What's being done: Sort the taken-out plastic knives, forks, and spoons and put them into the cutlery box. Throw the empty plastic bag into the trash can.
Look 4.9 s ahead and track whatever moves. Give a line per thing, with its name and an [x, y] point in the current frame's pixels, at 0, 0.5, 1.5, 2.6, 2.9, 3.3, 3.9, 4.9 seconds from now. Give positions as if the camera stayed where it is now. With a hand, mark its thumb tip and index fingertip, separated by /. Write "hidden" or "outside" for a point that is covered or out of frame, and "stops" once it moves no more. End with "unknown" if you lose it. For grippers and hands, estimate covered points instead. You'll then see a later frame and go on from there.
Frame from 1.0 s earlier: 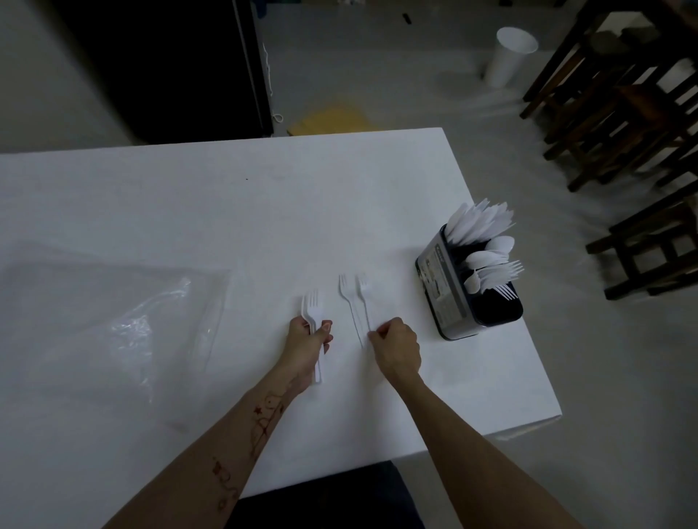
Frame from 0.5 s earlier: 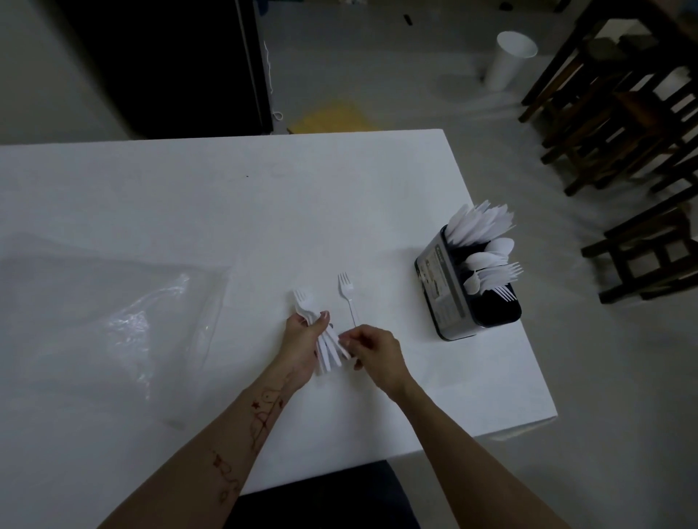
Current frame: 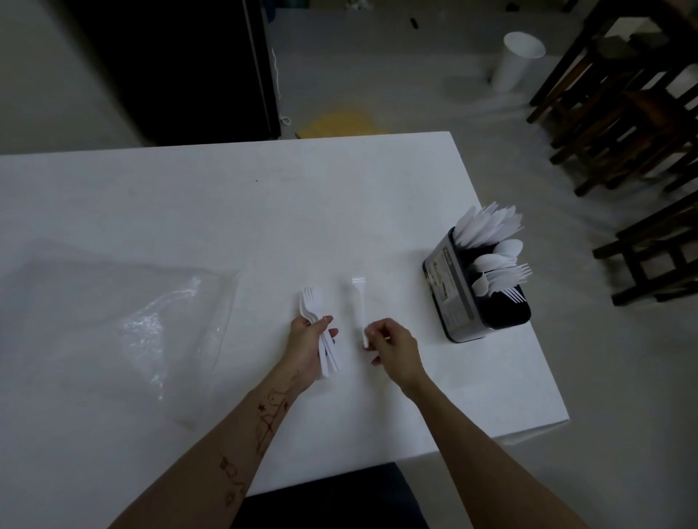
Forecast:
bunch of white plastic forks: [320, 332] [356, 310] hidden hidden hidden hidden hidden hidden
metal cutlery box with black rim: [476, 289] [476, 289] [476, 289] [453, 259] [367, 200] [358, 199] stops
clear plastic bag: [120, 330] [120, 330] [120, 330] [120, 330] [120, 330] [120, 330] [120, 330] [195, 350]
left hand: [331, 321]/[325, 317] [365, 297]/[367, 293] [488, 267]/[478, 255] [411, 203]/[429, 207] [315, 177]/[337, 175] [305, 212]/[303, 217] [150, 381]/[139, 362] [154, 366]/[126, 364]
right hand: [372, 330]/[367, 335] [396, 322]/[394, 319] [520, 288]/[508, 260] [454, 290]/[487, 258] [405, 217]/[404, 162] [395, 209]/[416, 162] [179, 344]/[219, 337] [203, 360]/[194, 333]

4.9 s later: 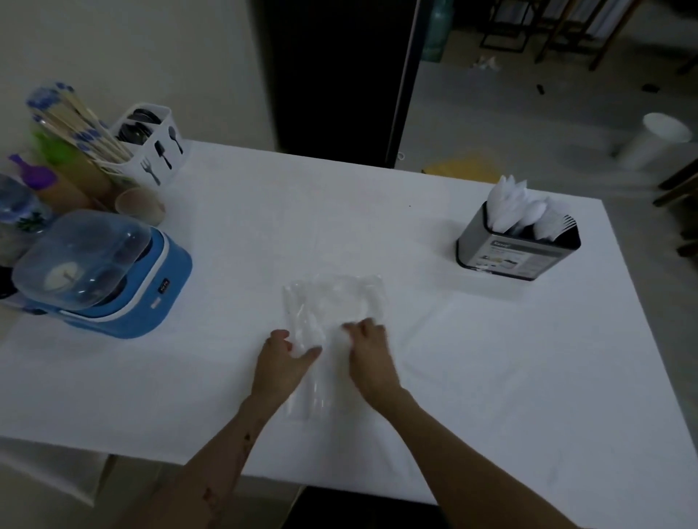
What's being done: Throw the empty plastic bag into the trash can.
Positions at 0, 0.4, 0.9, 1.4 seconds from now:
clear plastic bag: [333, 340] [419, 344] outside [644, 409]
left hand: [319, 344]/[288, 334] [417, 353]/[396, 323] outside [654, 408]/[626, 398]
right hand: [353, 352]/[347, 325] [440, 347]/[464, 335] outside [657, 432]/[662, 434]

